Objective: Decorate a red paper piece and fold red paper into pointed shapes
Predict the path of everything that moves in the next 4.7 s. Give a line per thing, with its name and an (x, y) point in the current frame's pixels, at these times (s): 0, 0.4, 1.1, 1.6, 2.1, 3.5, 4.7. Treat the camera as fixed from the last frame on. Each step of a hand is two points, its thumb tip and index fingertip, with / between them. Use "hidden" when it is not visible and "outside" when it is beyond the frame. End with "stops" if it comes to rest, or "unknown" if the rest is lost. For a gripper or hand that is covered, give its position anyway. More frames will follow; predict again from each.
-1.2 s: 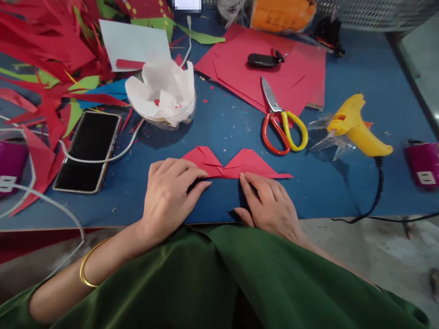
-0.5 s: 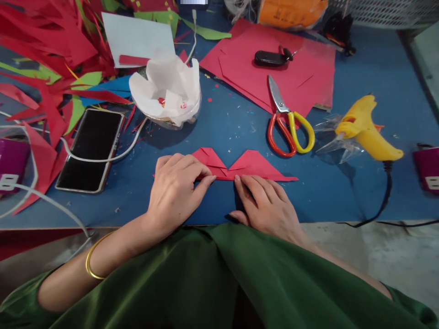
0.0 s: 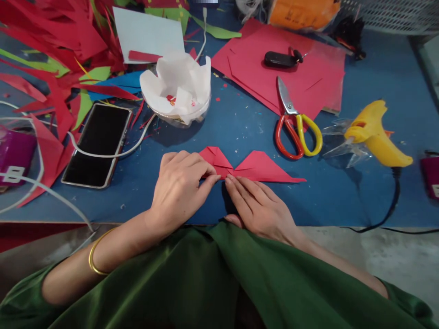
left hand: (216, 173)/(210, 180) (209, 172)/(204, 179) (202, 172)/(196, 179) (198, 172)/(194, 180) (191, 171)/(186, 180) (195, 207)/(194, 179) (218, 179)/(222, 179)
right hand: (223, 214)/(226, 182) (222, 215)/(222, 184) (221, 217)/(214, 182) (218, 216)/(208, 183) (214, 216)/(201, 184) (206, 215)/(192, 183) (257, 179)/(252, 182)

